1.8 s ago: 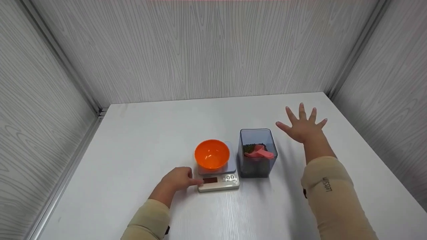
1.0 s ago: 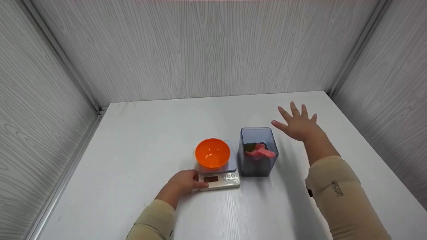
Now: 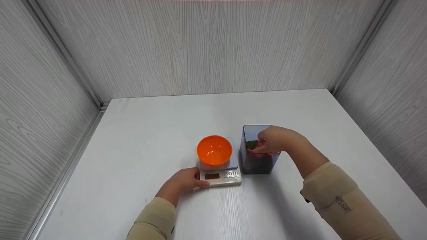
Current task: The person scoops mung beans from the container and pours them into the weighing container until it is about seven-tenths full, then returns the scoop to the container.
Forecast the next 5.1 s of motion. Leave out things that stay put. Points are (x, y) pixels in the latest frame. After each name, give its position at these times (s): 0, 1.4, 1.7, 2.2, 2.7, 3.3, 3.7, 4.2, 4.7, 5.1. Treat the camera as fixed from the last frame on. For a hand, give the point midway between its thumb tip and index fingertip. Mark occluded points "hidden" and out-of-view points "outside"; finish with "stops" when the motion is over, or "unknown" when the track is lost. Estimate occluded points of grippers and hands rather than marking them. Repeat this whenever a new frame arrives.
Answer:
pink plastic scoop: (261, 151) (264, 147) (261, 147) (258, 146) (261, 145) (267, 143) (270, 142) (270, 139) (248, 137) (239, 140)
right hand: (256, 147) (266, 141) (263, 141) (259, 143) (265, 142) (273, 139) (277, 139) (276, 137) (256, 135) (245, 137)

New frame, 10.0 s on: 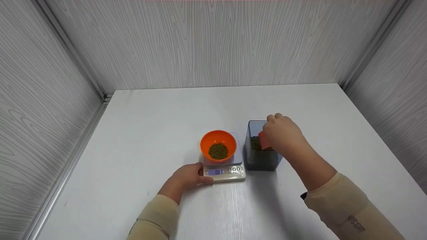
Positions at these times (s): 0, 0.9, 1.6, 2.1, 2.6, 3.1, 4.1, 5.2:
right hand: (272, 132) (269, 134) (269, 143) (269, 139) (267, 139) (266, 141) (267, 138) (277, 138)

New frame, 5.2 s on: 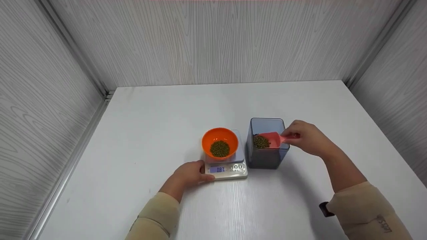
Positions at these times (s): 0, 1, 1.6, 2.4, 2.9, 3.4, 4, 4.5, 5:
pink plastic scoop: (272, 140) (278, 137) (279, 136) (259, 127) (246, 131) (244, 133) (241, 134) stops
right hand: (279, 136) (286, 135) (285, 136) (268, 126) (254, 129) (251, 131) (249, 131) stops

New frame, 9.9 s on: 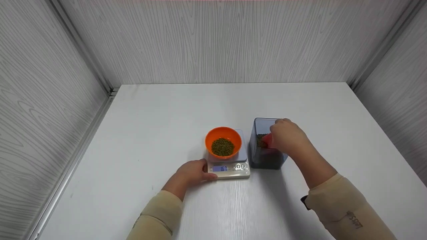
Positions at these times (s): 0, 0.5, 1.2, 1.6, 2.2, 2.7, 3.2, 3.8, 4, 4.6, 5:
pink plastic scoop: (268, 141) (267, 140) (268, 141) (270, 140) (275, 139) (278, 137) (282, 138) (282, 137) (282, 137) (276, 131) (264, 132)
right hand: (271, 135) (270, 135) (272, 136) (275, 135) (282, 135) (287, 135) (291, 136) (290, 137) (290, 137) (284, 131) (272, 129)

